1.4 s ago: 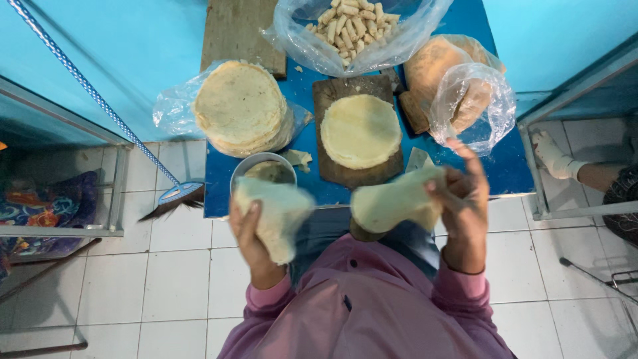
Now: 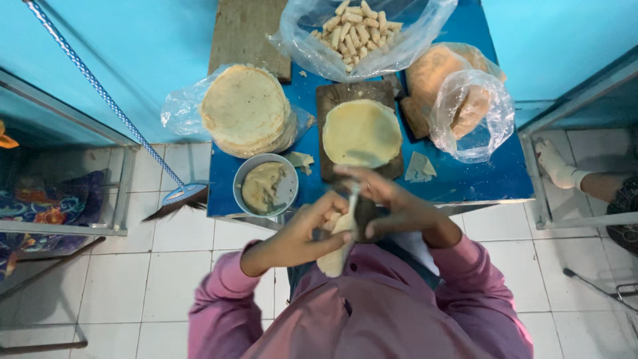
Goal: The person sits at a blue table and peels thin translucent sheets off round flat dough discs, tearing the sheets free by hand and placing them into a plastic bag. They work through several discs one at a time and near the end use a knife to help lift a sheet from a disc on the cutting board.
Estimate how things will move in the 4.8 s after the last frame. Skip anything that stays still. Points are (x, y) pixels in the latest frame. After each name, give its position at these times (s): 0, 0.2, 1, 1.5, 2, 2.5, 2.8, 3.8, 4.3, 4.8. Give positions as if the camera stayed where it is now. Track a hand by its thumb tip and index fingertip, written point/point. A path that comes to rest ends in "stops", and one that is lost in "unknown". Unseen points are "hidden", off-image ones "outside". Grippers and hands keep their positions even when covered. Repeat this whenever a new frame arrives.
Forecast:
thin translucent dough sheet: (341, 235) (364, 189) (365, 132) (369, 131) hidden hidden hidden hidden hidden hidden
knife with wooden handle: (404, 102) (404, 102) (404, 102) (404, 102) (404, 102) (404, 102) (404, 102) (404, 102) (416, 104) (430, 107)
left hand: (345, 238)/(342, 216) (354, 197)/(357, 163) (330, 148)/(341, 137) (335, 160)/(340, 147) (361, 169)/(360, 151) (353, 150)/(349, 133) (356, 149)/(352, 131) (356, 155)/(358, 150) (355, 121)/(331, 110) (368, 118)/(339, 106)
right hand: (369, 231)/(350, 169) (381, 187)/(380, 135) (387, 148)/(375, 135) (403, 148)/(384, 131) (389, 114)/(382, 91) (383, 104)/(382, 74) (385, 105)/(385, 73) (379, 156)/(371, 137) (412, 102)/(412, 66) (444, 146)/(462, 97)

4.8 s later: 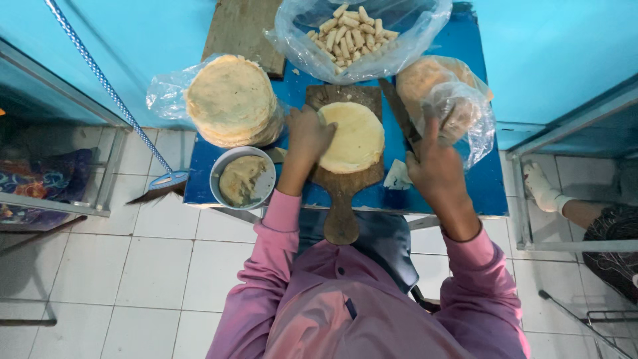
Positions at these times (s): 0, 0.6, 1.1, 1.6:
small stack of round yellow dough sheets: (349, 138) (350, 136) (354, 158) (347, 151)
knife with wooden handle: (402, 117) (390, 95) (370, 96) (339, 94)
left hand: (342, 121)/(314, 107) (351, 115)/(334, 102) (362, 149)/(349, 130) (343, 118)/(332, 101)
right hand: (411, 156)/(431, 110) (387, 130)/(399, 108) (375, 148)/(367, 111) (345, 132)/(350, 100)

